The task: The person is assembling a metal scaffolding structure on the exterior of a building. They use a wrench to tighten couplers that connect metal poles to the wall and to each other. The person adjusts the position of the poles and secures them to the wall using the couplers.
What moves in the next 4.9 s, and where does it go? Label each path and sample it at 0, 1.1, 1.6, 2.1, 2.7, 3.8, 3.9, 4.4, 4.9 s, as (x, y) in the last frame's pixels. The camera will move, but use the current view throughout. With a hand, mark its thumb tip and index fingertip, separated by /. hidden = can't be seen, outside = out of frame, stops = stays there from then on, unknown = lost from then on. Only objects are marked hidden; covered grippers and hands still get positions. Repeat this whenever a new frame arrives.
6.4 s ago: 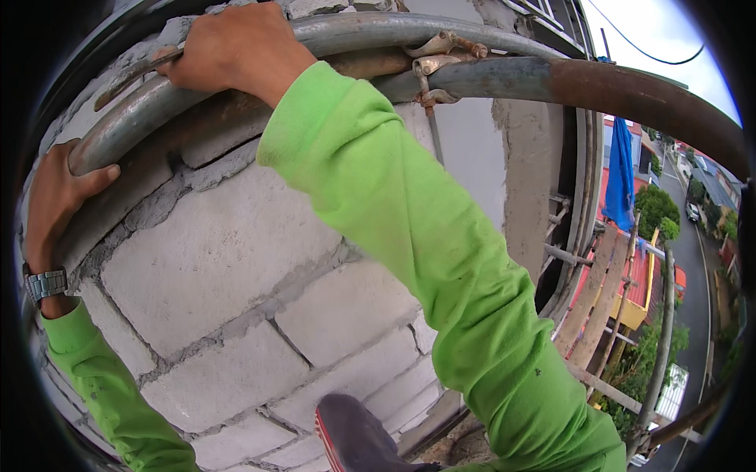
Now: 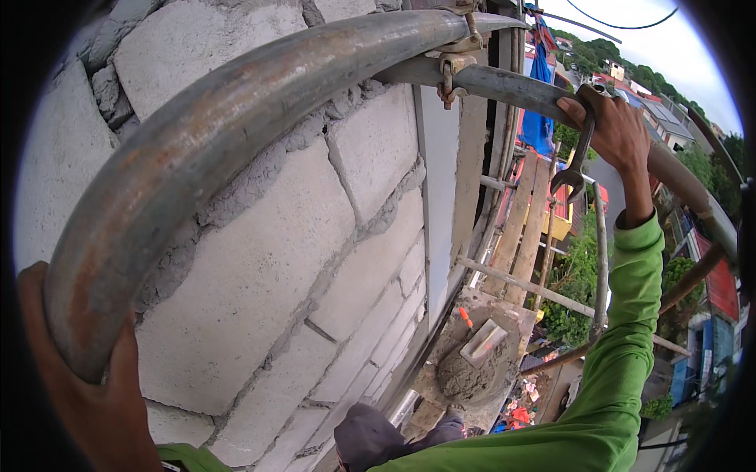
metal open-end wrench: (584, 139) (559, 158) (575, 125) (506, 14) (500, 22) outside outside (494, 1) (491, 10)
right hand: (540, 93)/(565, 97) (543, 110)/(565, 114) (552, 81)/(554, 80) (530, 14)/(538, 20) (518, 21)/(535, 17) (422, 4)/outside outside outside/(553, 28) (505, 3)/(532, 15)

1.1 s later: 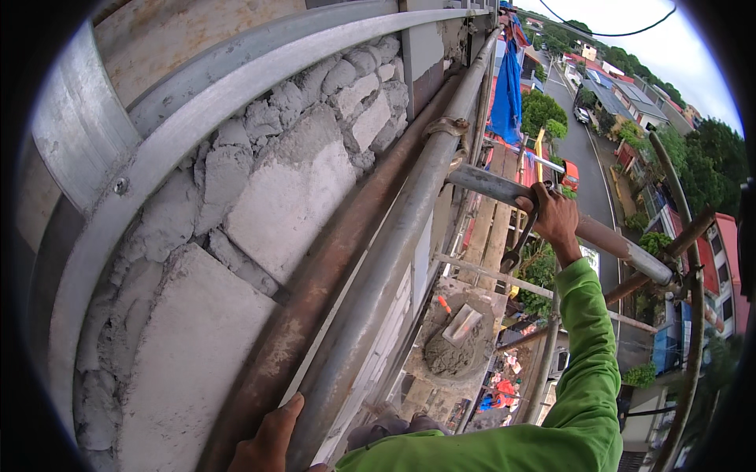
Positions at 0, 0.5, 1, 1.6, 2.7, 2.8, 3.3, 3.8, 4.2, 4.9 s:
metal open-end wrench: (526, 230) (540, 211) (510, 108) (503, 116) (467, 151) (468, 157) (502, 106) (498, 112) (501, 133) (448, 140)
right hand: (520, 199)/(537, 194) (530, 183)/(534, 171) (528, 113)/(534, 114) (517, 120)/(532, 112) (453, 155)/(457, 158) (450, 165)/(453, 171) (515, 110)/(544, 130) (510, 113)/(530, 115) (511, 144)/(529, 154) (463, 152)/(458, 173)

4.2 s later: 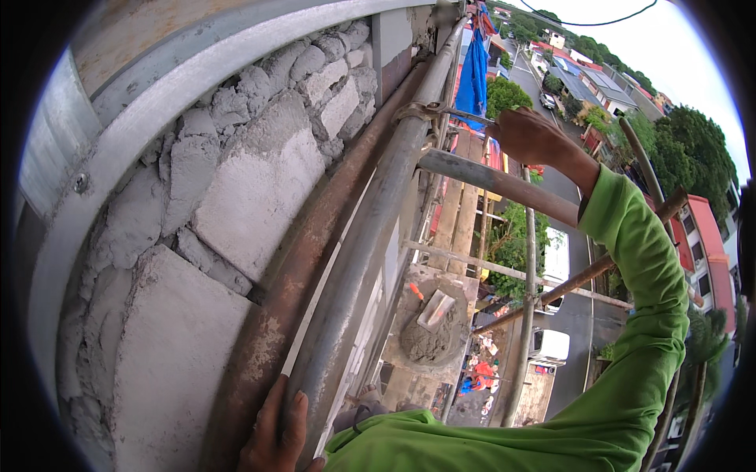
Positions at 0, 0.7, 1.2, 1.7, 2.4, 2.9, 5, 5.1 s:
metal open-end wrench: (475, 118) (424, 125) (477, 114) (475, 115) (431, 135) (484, 120) stops
left hand: (324, 460)/(303, 398) (322, 461)/(301, 394) (314, 464)/(301, 396) (316, 461)/(301, 396) (324, 460)/(326, 410) (317, 457)/(331, 411) unknown
right hand: (486, 128)/(503, 139) (440, 136)/(436, 157) (489, 116)/(513, 140) (485, 122)/(505, 144) (408, 140)/(411, 151) (503, 125)/(513, 150) (501, 125)/(500, 149) (504, 125)/(505, 148)

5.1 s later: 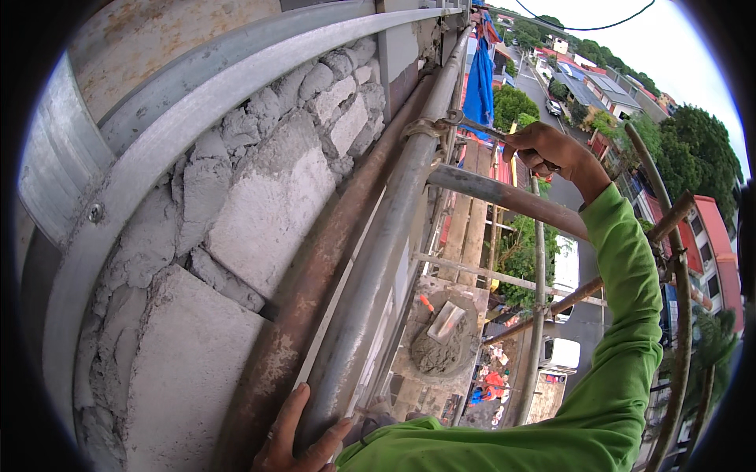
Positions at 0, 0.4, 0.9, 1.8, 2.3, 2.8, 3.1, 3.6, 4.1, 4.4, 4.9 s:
metal open-end wrench: (487, 131) (489, 131) (479, 142) (502, 140) (489, 132) (461, 152) (423, 157) (490, 139) (486, 127) (483, 132) (468, 153)
right hand: (509, 138)/(510, 162) (507, 132)/(513, 155) (484, 146)/(490, 163) (516, 144)/(522, 172) (503, 129)/(515, 151) (464, 157)/(464, 167) (410, 160)/(409, 168) (512, 143)/(509, 162) (501, 125)/(507, 146) (502, 137)/(506, 158) (474, 161)/(472, 169)

